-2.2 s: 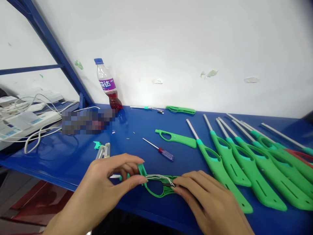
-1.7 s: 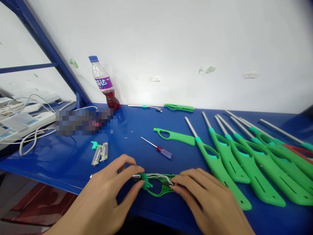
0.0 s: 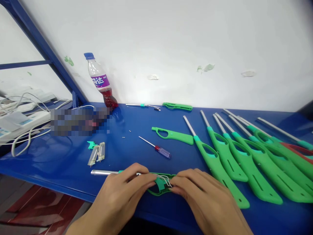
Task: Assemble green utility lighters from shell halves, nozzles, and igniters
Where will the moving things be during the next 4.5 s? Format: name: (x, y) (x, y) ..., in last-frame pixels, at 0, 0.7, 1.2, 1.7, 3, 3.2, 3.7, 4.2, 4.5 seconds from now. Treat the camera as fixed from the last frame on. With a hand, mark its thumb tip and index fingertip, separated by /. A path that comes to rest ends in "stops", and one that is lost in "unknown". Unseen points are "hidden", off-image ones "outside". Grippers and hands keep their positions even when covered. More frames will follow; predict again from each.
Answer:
metal nozzle with wired igniter: (117, 173) (118, 173) (108, 173) (119, 170) (119, 172) (118, 172) (119, 172) (119, 172) (118, 175)
left hand: (148, 179)/(159, 179) (147, 178)/(160, 177) (147, 174)/(156, 176) (144, 172)/(157, 174) (155, 184)/(161, 178) (156, 186)/(161, 179) (155, 184)/(161, 181) (154, 184)/(161, 180) (150, 185)/(162, 178)
right hand: (176, 186)/(170, 187) (177, 185)/(170, 185) (177, 185)/(171, 186) (178, 186)/(172, 188) (177, 186)/(174, 191) (179, 187)/(174, 193) (179, 190)/(171, 185) (177, 189)/(171, 187) (184, 187)/(174, 179)

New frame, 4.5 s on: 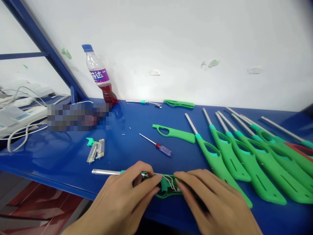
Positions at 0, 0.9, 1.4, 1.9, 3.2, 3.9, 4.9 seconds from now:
metal nozzle with wired igniter: (117, 173) (104, 173) (105, 173) (105, 173) (106, 174) stops
left hand: (150, 184)/(163, 177) (148, 172)/(155, 178) (148, 173)/(152, 179) stops
right hand: (185, 186)/(175, 178) (179, 187)/(171, 182) (178, 187)/(172, 179) (177, 191)/(166, 184) (176, 192)/(170, 180) (181, 191)/(179, 196) (181, 203)/(175, 190)

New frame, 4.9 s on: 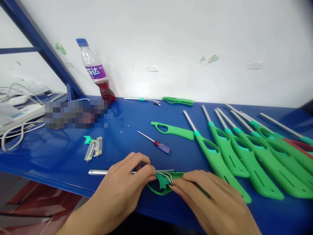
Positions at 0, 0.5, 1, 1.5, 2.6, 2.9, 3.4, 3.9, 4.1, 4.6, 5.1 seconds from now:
teal plastic trigger: (162, 182) (162, 181) (161, 180) (163, 182) (165, 184) (165, 184) (165, 183) (166, 185) stops
left hand: (148, 171)/(152, 177) (149, 172)/(153, 178) (150, 172)/(154, 176) (145, 173)/(155, 177) (154, 179)/(165, 178) (153, 177)/(165, 178) (152, 175)/(165, 175) (153, 179)/(166, 177) (151, 177)/(166, 178) (153, 179)/(166, 177) (146, 179)/(167, 179)
right hand: (179, 199)/(174, 186) (186, 189)/(174, 186) (185, 188)/(174, 186) (183, 186)/(175, 187) (179, 184)/(177, 186) (179, 183)/(176, 185) (181, 185)/(174, 185) (187, 183)/(178, 185) (186, 185)/(177, 187) stops

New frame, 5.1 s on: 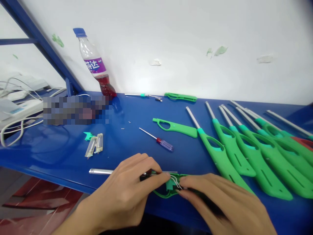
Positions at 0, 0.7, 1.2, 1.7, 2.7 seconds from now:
metal nozzle with wired igniter: (110, 172) (107, 173) (108, 172) (109, 174) (94, 174)
left hand: (148, 177)/(170, 177) (146, 182)/(170, 176) (157, 181)/(170, 180) (162, 185)/(170, 181) (151, 175)/(164, 177)
right hand: (189, 186)/(179, 188) (191, 188)/(179, 189) (188, 188)/(178, 188) (187, 189)/(180, 191) (183, 189)/(173, 183)

